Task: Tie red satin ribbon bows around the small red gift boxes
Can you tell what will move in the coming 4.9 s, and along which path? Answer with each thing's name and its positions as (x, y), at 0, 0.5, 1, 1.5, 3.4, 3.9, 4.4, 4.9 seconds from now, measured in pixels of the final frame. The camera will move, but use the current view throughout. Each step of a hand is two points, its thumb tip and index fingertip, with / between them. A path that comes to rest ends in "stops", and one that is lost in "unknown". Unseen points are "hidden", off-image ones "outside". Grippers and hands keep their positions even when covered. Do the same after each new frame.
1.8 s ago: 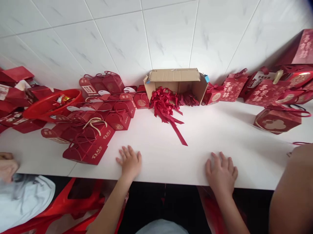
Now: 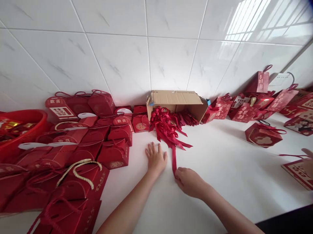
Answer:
red satin ribbon: (174, 161) (164, 181) (187, 169) (188, 166) (183, 159) (178, 160) (173, 159) (169, 152)
left hand: (164, 152)/(158, 144) (167, 160)/(176, 157) (171, 163)/(176, 162) (172, 158)/(167, 168) (167, 152)/(161, 159) (165, 152)/(159, 157) (168, 150)/(163, 158) (171, 151)/(165, 155)
right hand: (179, 178)/(179, 183) (162, 176)/(175, 185) (173, 175)/(189, 178) (169, 177)/(180, 186) (198, 163)/(196, 168) (198, 164)/(195, 166) (184, 160)/(184, 163) (175, 161)/(176, 162)

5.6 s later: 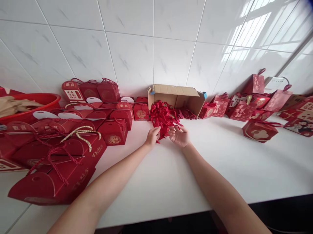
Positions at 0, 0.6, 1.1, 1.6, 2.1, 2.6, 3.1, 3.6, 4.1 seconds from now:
red satin ribbon: (166, 132) (171, 132) (171, 135) (172, 133) (161, 141) (162, 143) (170, 144) stops
red gift box with cord handle: (113, 133) (113, 133) (113, 133) (113, 133) (113, 133) (117, 134) (149, 146) stops
small red gift box: (122, 118) (122, 118) (122, 118) (122, 118) (124, 118) (127, 118) (159, 128) stops
left hand: (162, 126)/(157, 134) (165, 131)/(158, 138) (166, 133)/(161, 140) (169, 134)/(164, 139) (116, 122)/(117, 110) (120, 119)/(123, 116) (148, 131)/(154, 125) (148, 134)/(143, 136) (153, 137)/(151, 134)
right hand: (178, 126)/(178, 128) (187, 125)/(188, 124) (183, 125)/(182, 124) (183, 127)/(182, 123) (173, 120)/(171, 120) (175, 123)/(174, 122) (174, 122)/(172, 123) stops

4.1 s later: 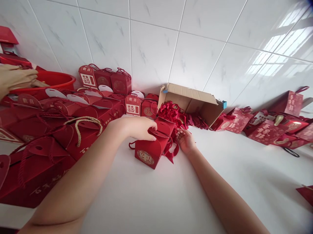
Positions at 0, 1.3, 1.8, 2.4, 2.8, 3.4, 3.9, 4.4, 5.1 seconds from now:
red satin ribbon: (174, 151) (185, 140) (189, 147) (186, 149) (179, 141) (215, 129) (192, 148) (191, 150) (190, 151)
red gift box with cord handle: (150, 150) (156, 166) stops
small red gift box: (164, 131) (167, 135) (169, 137) (169, 138) (166, 137) (167, 136) (177, 143) stops
left hand: (155, 140)/(155, 136) (170, 131)/(169, 130) (171, 133)/(173, 130) (175, 126)/(175, 132) (177, 121)/(179, 117) (164, 124)/(162, 127) (169, 130)/(170, 126) (170, 131)/(171, 128) (175, 123)/(169, 129)
right hand: (181, 129)/(180, 129) (193, 115)/(195, 115) (182, 128)/(183, 128) (177, 130)/(177, 125) (175, 126)/(175, 122) (267, 109)/(257, 114) (180, 129)/(179, 134) (178, 131)/(179, 138) (178, 131)/(178, 137)

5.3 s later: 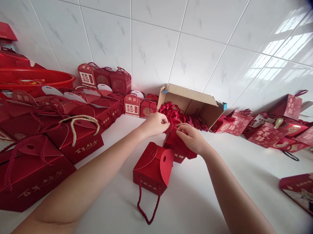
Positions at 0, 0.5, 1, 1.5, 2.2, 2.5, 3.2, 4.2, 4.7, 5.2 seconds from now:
red satin ribbon: (189, 152) (172, 127) (177, 133) (184, 134) (185, 147) (187, 149) (174, 130) (175, 128) (178, 127) (185, 122)
left hand: (170, 124)/(167, 128) (164, 105)/(162, 103) (174, 134)/(167, 130) (172, 129)/(162, 132) (156, 146)/(152, 146) (155, 149)/(161, 145) (168, 122)/(169, 118) (166, 104)/(169, 105) (169, 98)/(172, 100) (185, 87)/(181, 92)
right hand: (177, 131)/(179, 138) (193, 142)/(190, 138) (184, 138)/(188, 140) (190, 133)/(197, 139) (193, 158)/(187, 159) unknown

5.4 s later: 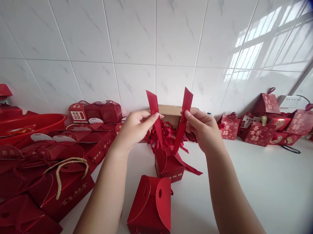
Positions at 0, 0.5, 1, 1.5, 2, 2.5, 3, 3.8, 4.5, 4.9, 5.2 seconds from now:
red satin ribbon: (170, 148) (169, 148) (170, 123) (166, 128) (168, 132) (166, 156) (167, 156) (170, 161) (172, 159) stops
small red gift box: (170, 165) (170, 165) (170, 165) (170, 165) (170, 165) (170, 165) (170, 170) (169, 175) (166, 183) stops
left hand: (161, 114)/(164, 118) (161, 110)/(167, 114) (170, 118)/(164, 135) (162, 123)/(163, 118) (159, 116)/(160, 117) (132, 155)/(135, 154) (165, 159)/(156, 157) (164, 163)/(146, 160) (173, 165)/(170, 155) (169, 152)/(165, 161) (167, 153)/(165, 156)
right hand: (187, 112)/(185, 120) (187, 112)/(185, 120) (173, 124)/(170, 123) (173, 126)/(167, 127) (183, 126)/(180, 129) (205, 156)/(203, 156) (173, 158)/(182, 160) (178, 158)/(190, 159) (176, 153)/(177, 160) (175, 154)/(175, 155) (168, 159)/(168, 158)

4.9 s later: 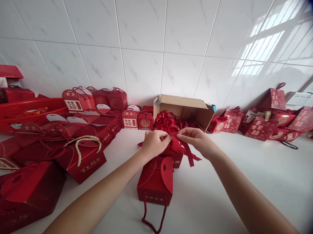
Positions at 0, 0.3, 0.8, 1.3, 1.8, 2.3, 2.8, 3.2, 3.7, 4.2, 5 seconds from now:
left hand: (172, 135)/(168, 143) (170, 136)/(169, 139) (166, 142)/(157, 144) (170, 139)/(164, 148) (176, 137)/(180, 141) (169, 137)/(169, 137) (169, 136)/(167, 137) (171, 141)/(168, 138) (170, 140)/(168, 138) (170, 139)/(168, 137) (169, 143)/(166, 145)
right hand: (178, 136)/(178, 138) (172, 140)/(170, 141) (171, 136)/(172, 140) (170, 142)/(168, 143) (165, 149)/(167, 147) (169, 138)/(177, 147) (176, 136)/(176, 142) (173, 136)/(176, 139) (169, 142)/(168, 141) (170, 140)/(169, 142) (170, 137)/(170, 146)

